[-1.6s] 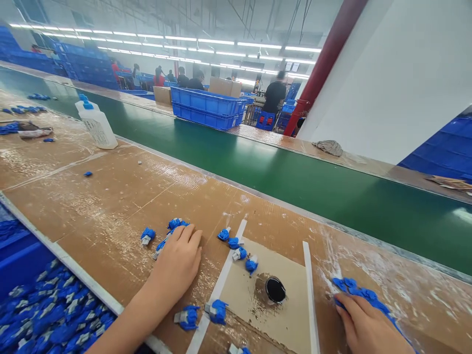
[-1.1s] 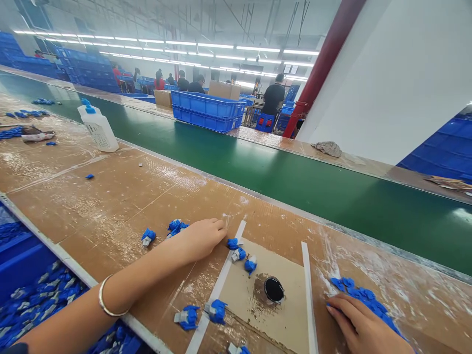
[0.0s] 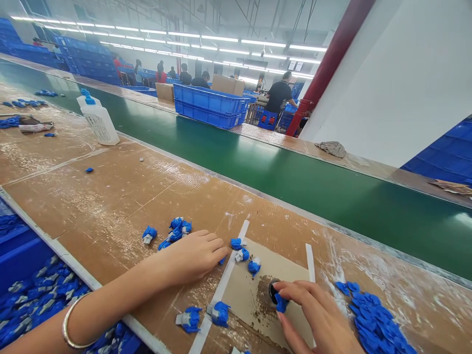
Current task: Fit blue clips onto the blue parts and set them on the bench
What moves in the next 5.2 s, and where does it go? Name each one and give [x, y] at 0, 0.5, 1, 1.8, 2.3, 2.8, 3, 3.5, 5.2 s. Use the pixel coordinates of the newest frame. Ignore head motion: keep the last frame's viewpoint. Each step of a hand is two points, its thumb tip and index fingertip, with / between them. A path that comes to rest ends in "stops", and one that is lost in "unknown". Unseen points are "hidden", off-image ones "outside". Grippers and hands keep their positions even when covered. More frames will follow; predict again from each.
blue and grey plastic part: [222, 261] [243, 274] [251, 289] [238, 286] hidden hidden hidden hidden [197, 235]
blue and grey plastic part: [236, 244] [236, 244] [236, 244] [236, 244] [236, 244] [240, 243] [236, 244] [231, 243] [238, 288]
flat blue clip: [281, 302] [279, 300] [265, 294] [241, 284] hidden hidden hidden hidden hidden
flat blue clip: hidden hidden hidden hidden [342, 284] [338, 290] [333, 295] [334, 297] [250, 295]
left hand: [218, 258]/[223, 259] [240, 285]/[250, 273] [252, 297]/[255, 278] [252, 303]/[249, 280] [209, 248]/[216, 248] [235, 244]/[240, 245] [226, 242]/[240, 244] [231, 245]/[234, 244] [245, 301]/[246, 276]

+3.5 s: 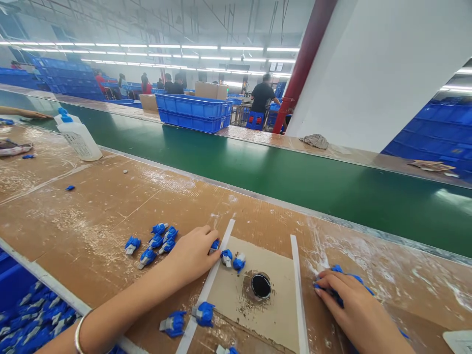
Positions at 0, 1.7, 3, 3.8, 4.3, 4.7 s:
blue and grey plastic part: [215, 245] [205, 285] [171, 254] stops
blue and grey plastic part: [226, 258] [226, 258] [226, 258] [227, 265] [212, 270] [219, 276]
flat blue clip: [318, 285] [226, 292] hidden hidden hidden hidden
left hand: [215, 247]/[219, 246] [218, 299]/[222, 275] [216, 258]/[227, 253] [228, 278]/[233, 265] [227, 275]/[226, 263] [228, 282]/[224, 270]
right hand: [320, 285]/[318, 291] [238, 303]/[233, 276] unknown

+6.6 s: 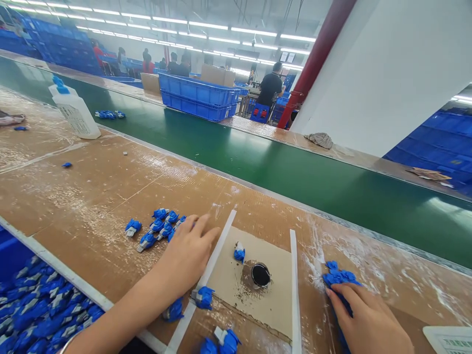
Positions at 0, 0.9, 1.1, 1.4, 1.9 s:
blue and grey plastic part: [239, 253] [231, 265] [230, 269] [225, 278] [225, 267]
flat blue clip: hidden [322, 296] [319, 296] [314, 298] [261, 279]
left hand: [204, 241]/[219, 233] [228, 265]/[229, 268] [225, 270]/[228, 272] [222, 279]/[224, 278] [223, 273]/[233, 262]
right hand: [335, 299]/[328, 291] [334, 319]/[323, 300] [333, 319]/[321, 300] [320, 308]/[312, 296] [271, 291]/[263, 264]

